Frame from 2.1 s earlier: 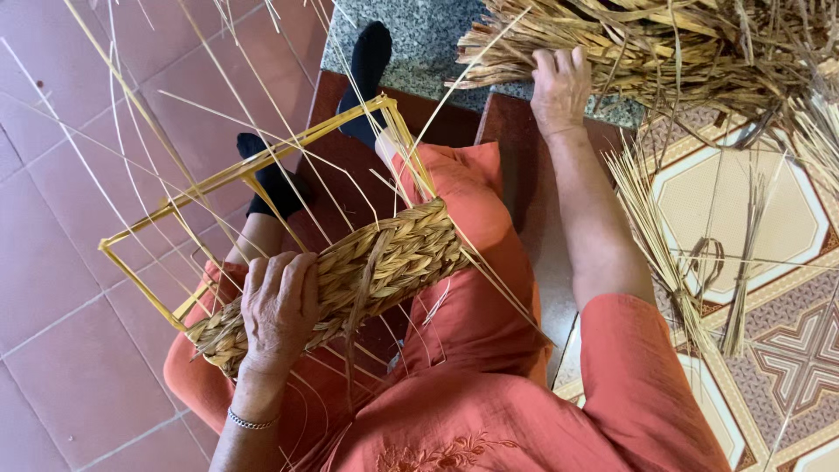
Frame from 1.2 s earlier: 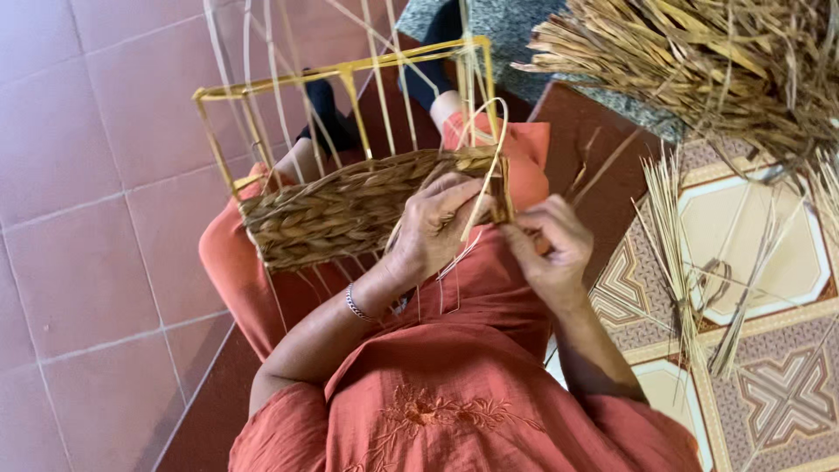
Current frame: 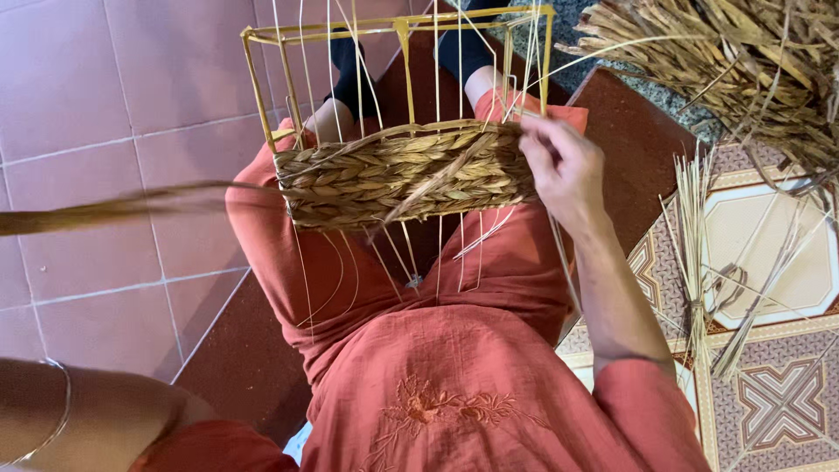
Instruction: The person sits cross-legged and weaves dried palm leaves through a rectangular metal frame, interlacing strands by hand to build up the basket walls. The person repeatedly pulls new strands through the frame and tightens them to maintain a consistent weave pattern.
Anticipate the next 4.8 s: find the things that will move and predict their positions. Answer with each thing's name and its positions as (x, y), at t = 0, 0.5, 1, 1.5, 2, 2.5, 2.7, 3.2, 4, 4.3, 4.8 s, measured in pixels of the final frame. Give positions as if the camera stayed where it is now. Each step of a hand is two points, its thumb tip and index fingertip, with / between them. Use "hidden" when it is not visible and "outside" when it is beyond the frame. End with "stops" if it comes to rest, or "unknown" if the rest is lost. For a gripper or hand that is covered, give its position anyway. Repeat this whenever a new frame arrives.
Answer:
partly woven basket on yellow metal frame: (406, 144) (415, 140) (414, 140) (417, 123) (412, 116) (409, 118) (406, 115) (407, 116) (408, 103) (407, 100) (421, 99)
long brown dried leaf strand: (419, 200) (371, 153) (370, 146) (356, 133) (349, 155) (329, 165) (321, 156) (333, 156) (363, 67) (354, 47) (311, 109)
right hand: (526, 141)/(524, 126) (512, 129)/(519, 126) (506, 107)/(516, 99) (484, 112)/(482, 95) (482, 89)/(477, 84) (464, 93)/(472, 96) (459, 81)/(472, 78) (458, 104)/(449, 84) (458, 82)/(463, 75) (454, 79)/(455, 65) (453, 86)/(453, 86)

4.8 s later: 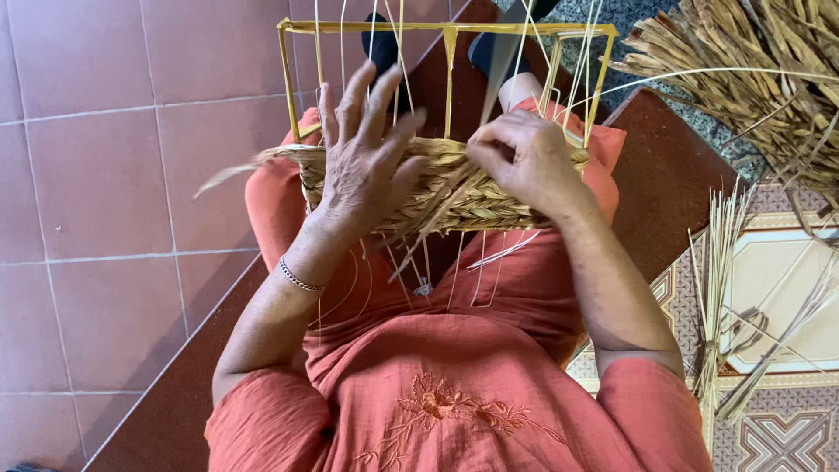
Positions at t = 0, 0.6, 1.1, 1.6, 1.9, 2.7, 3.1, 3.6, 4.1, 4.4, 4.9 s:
partly woven basket on yellow metal frame: (443, 155) (461, 156) (473, 145) (478, 143) (477, 132) (499, 129) (504, 130) (506, 117) (515, 123) (520, 120) (531, 120)
long brown dried leaf strand: (328, 153) (380, 149) (380, 144) hidden hidden hidden hidden hidden hidden hidden hidden
left hand: (428, 159)/(415, 127) (425, 186)/(431, 174) (466, 126)/(470, 123) (477, 101)/(485, 76) (456, 117)/(453, 106) (421, 178)/(414, 150) (454, 168)/(471, 138) (488, 35)/(480, 35) (447, 108)/(455, 73) (438, 118)/(428, 68) (469, 183)/(463, 118)
right hand: (478, 142)/(479, 142) (487, 159)/(476, 134) (498, 121)/(520, 91) (489, 123)/(486, 120) (500, 120)/(494, 97) (501, 137)/(487, 106) (493, 125)/(494, 113) (504, 99)/(501, 95) (487, 112)/(484, 109) (490, 110)/(491, 102) (502, 91)/(514, 57)

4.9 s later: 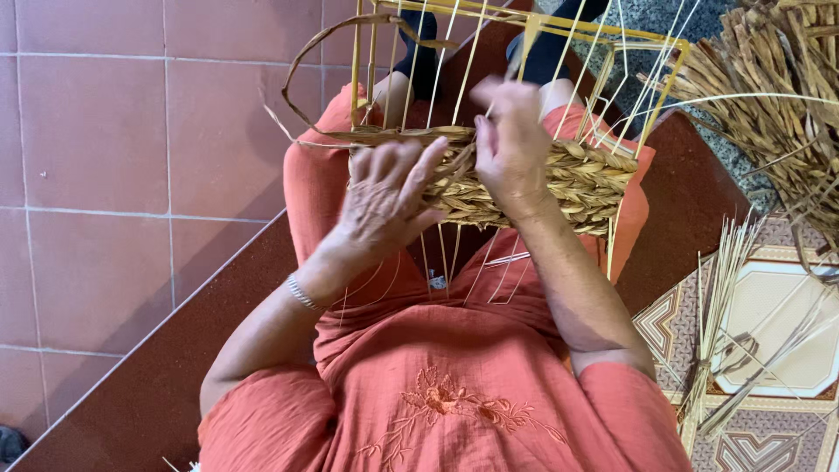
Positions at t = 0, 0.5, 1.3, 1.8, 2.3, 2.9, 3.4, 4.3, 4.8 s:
partly woven basket on yellow metal frame: (505, 149) (506, 144) (512, 148) (508, 145) (467, 165) stops
long brown dried leaf strand: hidden hidden hidden hidden hidden (669, 161) (548, 235) (502, 228) (452, 228)
left hand: (436, 206)/(433, 141) (444, 120)/(450, 97) (435, 149)/(432, 103) (244, 163)/(237, 147) (205, 168)/(197, 157) (333, 169)/(338, 166) (535, 248)/(540, 224) (486, 209)/(486, 201) (373, 190)/(388, 184)
right hand: (479, 116)/(492, 83) (471, 135)/(475, 119) (466, 137)/(460, 128) (464, 122)/(468, 111) (735, 145)/(752, 132) (668, 163)/(675, 165) (553, 247)/(555, 245) (509, 209)/(506, 207) (466, 220)/(459, 212)

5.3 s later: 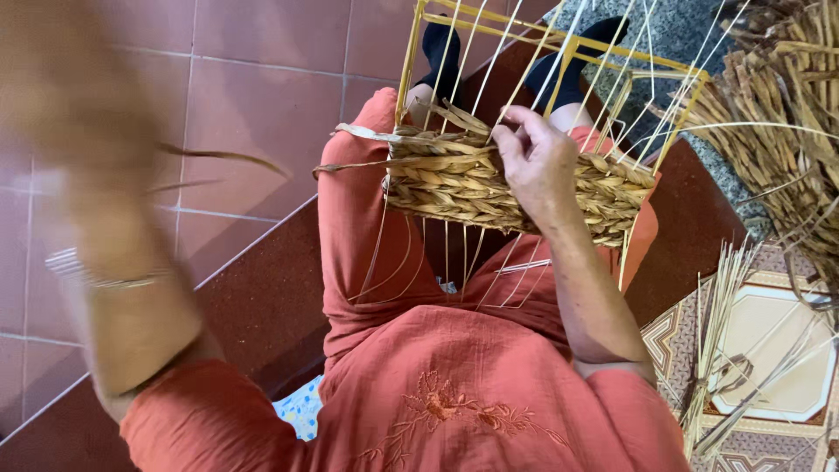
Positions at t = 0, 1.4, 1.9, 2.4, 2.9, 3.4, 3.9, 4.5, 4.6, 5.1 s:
long brown dried leaf strand: (184, 152) (399, 129) (439, 65) (413, 89) (385, 118) (377, 115) (397, 95) (391, 41) (397, 68) (381, 76)
left hand: (184, 36)/(182, 28) (408, 157)/(408, 147) (442, 132)/(448, 124) (389, 92)/(419, 102) (401, 120)/(382, 74) (399, 151)/(395, 143) (395, 94)/(376, 86) (440, 87)/(438, 79) (448, 88)/(446, 85) (377, 112)/(410, 131)
right hand: (499, 132)/(505, 115) (473, 136)/(464, 124) (475, 134)/(480, 126) (466, 124)/(468, 115) (452, 134)/(455, 133) (452, 120)/(455, 88) (440, 142)/(439, 126) (453, 131)/(456, 120) (455, 129)/(457, 119) (438, 116)/(442, 101)

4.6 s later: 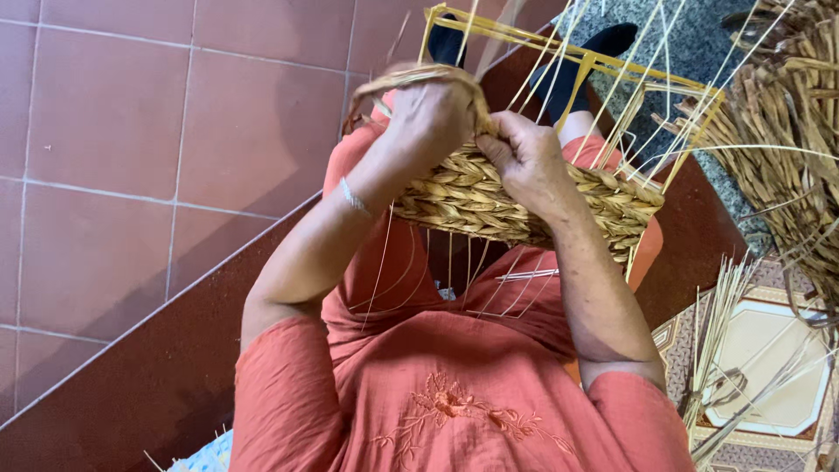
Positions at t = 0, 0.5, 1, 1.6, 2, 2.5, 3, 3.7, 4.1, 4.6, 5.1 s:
partly woven basket on yellow metal frame: (540, 168) (540, 173) (540, 166) (538, 168) (530, 171) (535, 155) (529, 150) (530, 151) (527, 151) (527, 147) (539, 148)
long brown dried leaf strand: (419, 75) (405, 83) (396, 136) (357, 88) (328, 52) (407, 49) (309, 37) (351, 116) (376, 112) (349, 26) hidden
left hand: (470, 97)/(468, 94) (403, 124)/(435, 144) (399, 135)/(390, 126) (396, 164)/(396, 148) (418, 137)/(417, 117) (409, 66)/(414, 72) (354, 66)/(379, 76) (361, 120)/(358, 114) (389, 143)/(383, 126) (400, 103)/(407, 81) (412, 112)/(409, 101)
right hand: (477, 142)/(479, 131) (461, 127)/(466, 112) (457, 122)/(460, 127) (451, 139)/(439, 120) (446, 134)/(448, 128) (461, 117)/(462, 114) (444, 104)/(445, 94) (440, 98)/(446, 91) (424, 100)/(414, 87) (431, 89)/(435, 80) (407, 122)/(432, 119)

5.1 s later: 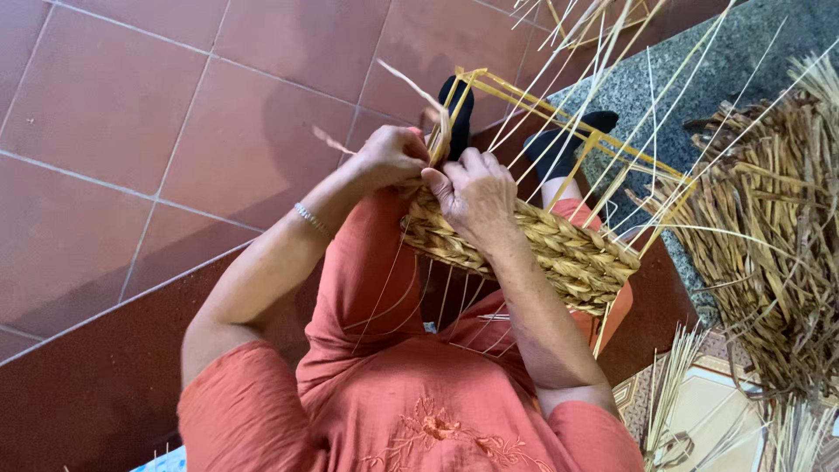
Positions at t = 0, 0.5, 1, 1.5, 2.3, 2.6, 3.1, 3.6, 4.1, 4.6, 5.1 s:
partly woven basket on yellow metal frame: (535, 216) (533, 219) (528, 213) (518, 221) (479, 230) (505, 226) (516, 223) (508, 228) (446, 221) (416, 198) (491, 255)
tied bundle of thin pale sticks: (666, 406) (666, 406) (666, 406) (666, 406) (666, 406) (666, 406) (666, 406) (666, 406) (666, 406) (646, 448) (648, 425)
left hand: (425, 164)/(423, 154) (423, 162)/(426, 137) (413, 158)/(417, 161) (398, 166)/(387, 164) (360, 215)/(357, 212) (376, 187)/(373, 188) (355, 184)/(356, 168) (318, 164)/(328, 162) (273, 186)/(265, 163) (267, 179)/(262, 164) (501, 322)/(510, 313)
right hand: (426, 175)/(447, 175) (417, 180)/(437, 173) (557, 194)/(553, 192) (608, 271)/(616, 264) (590, 259)/(596, 250) (608, 258)/(611, 251) (611, 251)/(616, 247) (603, 258)/(603, 259) (634, 386)/(636, 384) (618, 437)/(620, 441) (589, 434)/(586, 436)

